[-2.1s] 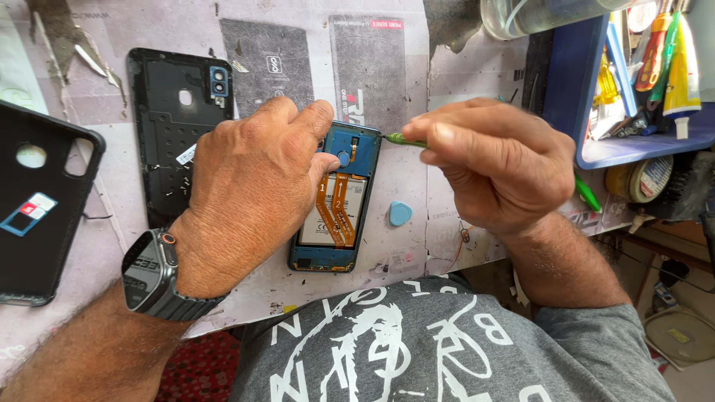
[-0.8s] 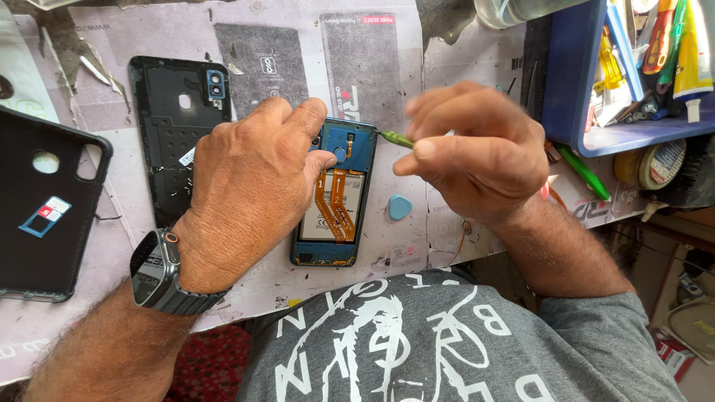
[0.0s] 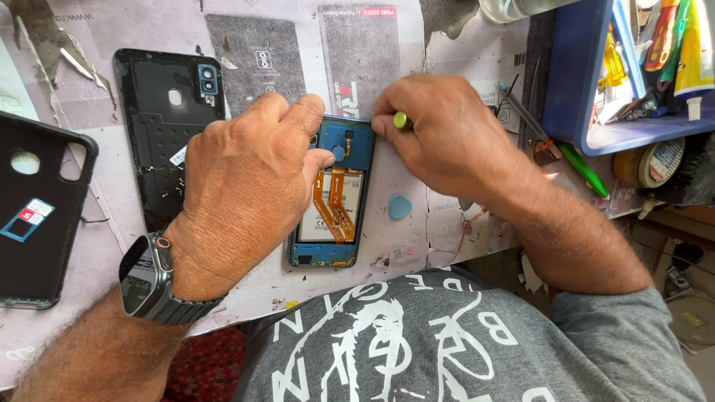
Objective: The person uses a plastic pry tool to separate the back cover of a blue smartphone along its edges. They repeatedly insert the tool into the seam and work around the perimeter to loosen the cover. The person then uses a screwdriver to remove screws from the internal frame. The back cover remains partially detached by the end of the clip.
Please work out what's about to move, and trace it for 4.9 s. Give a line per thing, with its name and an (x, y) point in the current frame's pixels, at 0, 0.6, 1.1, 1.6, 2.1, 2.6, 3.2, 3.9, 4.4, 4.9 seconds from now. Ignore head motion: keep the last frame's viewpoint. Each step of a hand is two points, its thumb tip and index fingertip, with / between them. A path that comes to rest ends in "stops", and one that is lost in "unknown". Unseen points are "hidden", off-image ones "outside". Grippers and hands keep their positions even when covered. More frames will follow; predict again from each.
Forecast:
green precision screwdriver: (400, 122) (416, 141) (412, 97) (477, 107) (380, 142) (431, 84) (460, 120) (433, 121) (426, 130) (394, 136)
right hand: (377, 125)/(382, 117) (382, 141)/(386, 123) (388, 110)/(385, 99) (436, 113)/(442, 84) (372, 137)/(384, 125) (412, 88)/(436, 93) (445, 130)/(470, 81) (423, 131)/(461, 83) (419, 142)/(439, 99) (408, 155)/(415, 140)

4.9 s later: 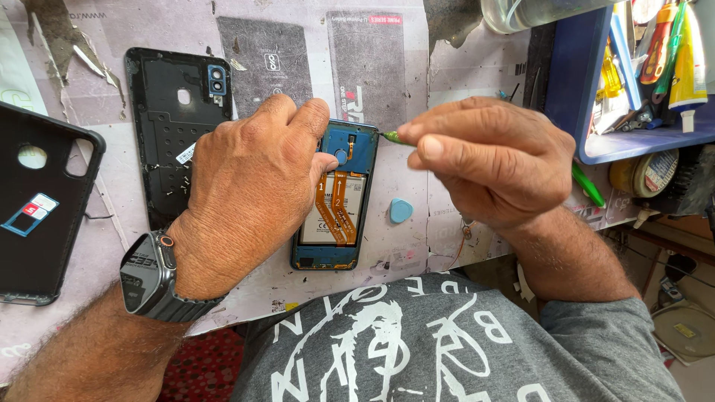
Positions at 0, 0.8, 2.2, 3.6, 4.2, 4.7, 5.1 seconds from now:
green precision screwdriver: (400, 138) (439, 124) (427, 125) (412, 132) (403, 132) (389, 136) (382, 136)
right hand: (413, 157)/(421, 143) (452, 138)/(496, 91) (424, 145)/(450, 112) (413, 163)/(424, 140) (404, 149)/(414, 133) (399, 143)/(422, 136) (394, 152)/(433, 142)

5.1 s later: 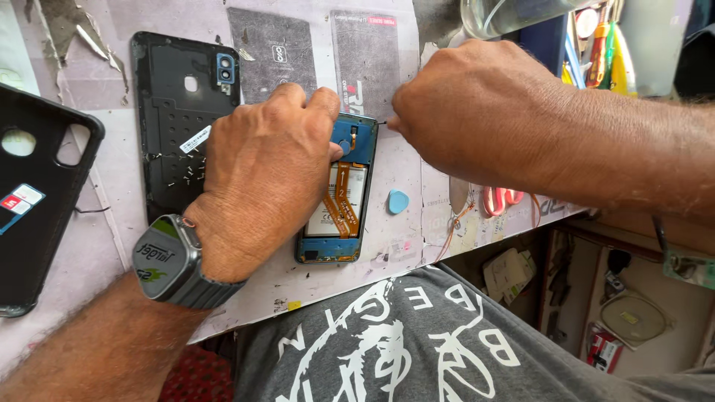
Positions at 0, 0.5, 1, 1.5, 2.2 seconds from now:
green precision screwdriver: (385, 123) (399, 121) (402, 123) (389, 126) (395, 122)
left hand: (343, 152)/(318, 119) (320, 134)/(318, 121) (325, 132)/(322, 123) (322, 138)/(323, 114) (331, 136)/(328, 121)
right hand: (398, 137)/(432, 129) (421, 139)/(437, 122) (421, 140)/(450, 125) (441, 141)/(453, 130) (440, 135)/(461, 130)

